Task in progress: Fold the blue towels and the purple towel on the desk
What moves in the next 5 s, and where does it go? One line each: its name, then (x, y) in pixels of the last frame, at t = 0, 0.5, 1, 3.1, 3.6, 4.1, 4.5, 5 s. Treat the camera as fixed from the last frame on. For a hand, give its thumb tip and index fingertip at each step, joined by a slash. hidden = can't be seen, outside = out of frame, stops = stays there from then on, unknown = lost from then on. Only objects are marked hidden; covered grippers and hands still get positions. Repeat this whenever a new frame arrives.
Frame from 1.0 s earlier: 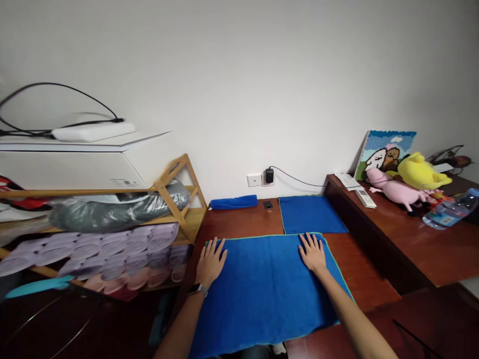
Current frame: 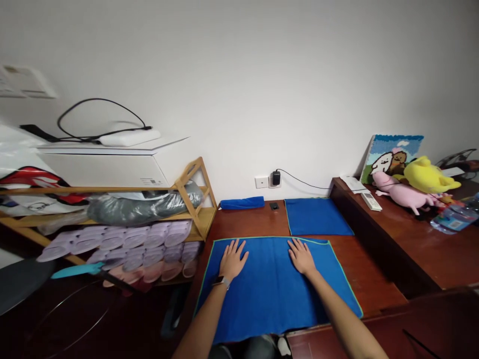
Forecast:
blue towel with green trim: (274, 284) (275, 288) (273, 287) (268, 284) (272, 286) (262, 292) (235, 310) (237, 305)
left hand: (247, 252)/(245, 241) (240, 259)/(238, 247) (243, 251)/(241, 240) unknown
right hand: (291, 250)/(289, 241) (305, 252)/(304, 241) (298, 248)/(297, 238) (325, 235)/(323, 236) (325, 235)/(323, 235) (294, 221)/(288, 220) (222, 239)/(220, 239) (218, 249)/(214, 248)

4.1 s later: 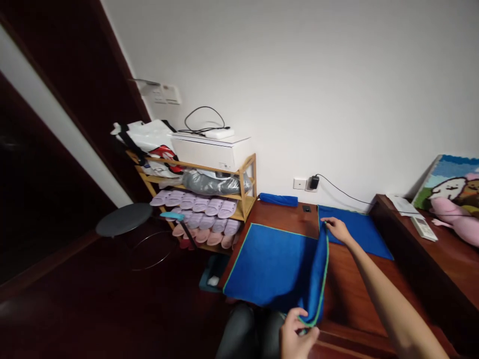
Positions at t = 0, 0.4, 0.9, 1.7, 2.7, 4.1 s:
blue towel with green trim: (288, 271) (264, 278) (262, 278) (240, 269) (289, 269) (281, 269)
left hand: (319, 328)/(312, 314) (223, 311)/(227, 312) unknown
right hand: (326, 223)/(320, 220) (260, 220)/(258, 221) (253, 229)/(250, 228) (307, 225)/(306, 222) (351, 243)/(350, 239) (307, 281)/(308, 268)

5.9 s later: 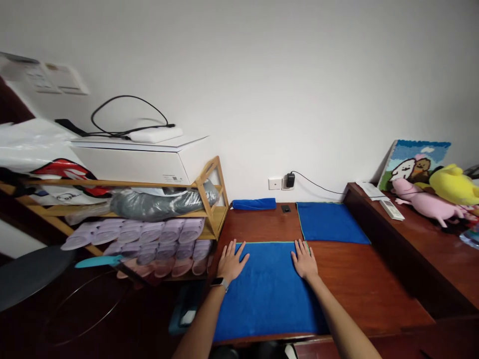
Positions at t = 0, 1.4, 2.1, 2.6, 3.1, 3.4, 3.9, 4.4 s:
left hand: (248, 254)/(244, 241) (248, 284)/(246, 267) (255, 290)/(254, 272) (248, 290)/(244, 272) (242, 303)/(239, 282) (239, 302)/(235, 282) (268, 295)/(266, 276) (239, 302)/(234, 281)
right hand: (294, 251)/(297, 240) (291, 278)/(293, 262) (292, 281)/(294, 265) (299, 280)/(301, 264) (296, 291)/(298, 273) (300, 289)/(303, 272) (272, 291)/(276, 272) (301, 290)/(306, 274)

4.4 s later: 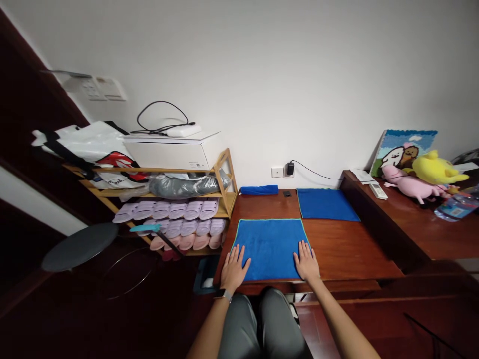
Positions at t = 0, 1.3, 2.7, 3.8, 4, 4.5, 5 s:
left hand: (248, 259)/(243, 246) (249, 253)/(245, 243) (254, 229)/(250, 220) (249, 236)/(246, 228) (264, 246)/(264, 236) (245, 252)/(243, 241) (245, 251)/(243, 240)
right hand: (296, 253)/(301, 242) (294, 248)/(298, 239) (277, 228)/(280, 220) (291, 231)/(294, 223) (269, 246)/(270, 235) (295, 245)/(298, 235) (295, 245)/(298, 236)

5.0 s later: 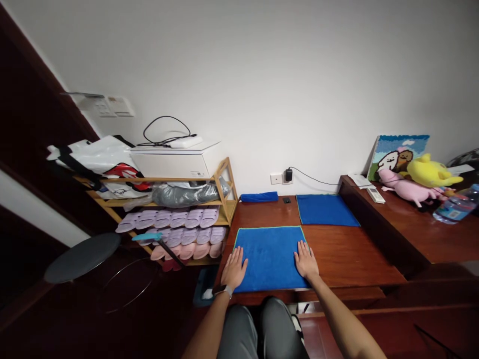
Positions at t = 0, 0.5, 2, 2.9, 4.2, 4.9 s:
blue towel with green trim: (271, 257) (271, 257) (271, 257) (271, 257) (265, 260) (302, 239)
left hand: (246, 260)/(243, 248) (246, 259)/(244, 247) (249, 257)/(246, 246) (248, 256)/(244, 245) (244, 230)/(240, 235) (268, 213)/(264, 214)
right hand: (295, 252)/(298, 242) (296, 252)/(299, 242) (296, 252)/(298, 241) (295, 250)/(298, 240) (294, 228)/(297, 227) (335, 212)/(341, 213)

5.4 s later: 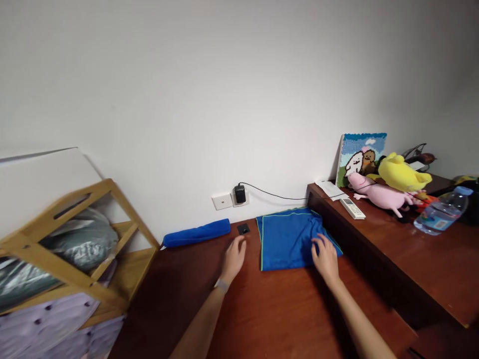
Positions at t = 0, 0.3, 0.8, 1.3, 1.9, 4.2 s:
plain royal blue towel: (197, 233) (197, 233) (197, 233) (197, 240) (114, 316) outside
left hand: (241, 243)/(242, 239) (172, 315)/(176, 300) (159, 328)/(166, 309) (160, 331)/(166, 310) (146, 334)/(159, 320) outside
right hand: (314, 246)/(312, 241) (323, 280)/(322, 271) (215, 269)/(211, 266) (195, 252)/(195, 249) (156, 251)/(159, 247) (418, 333)/(395, 285)

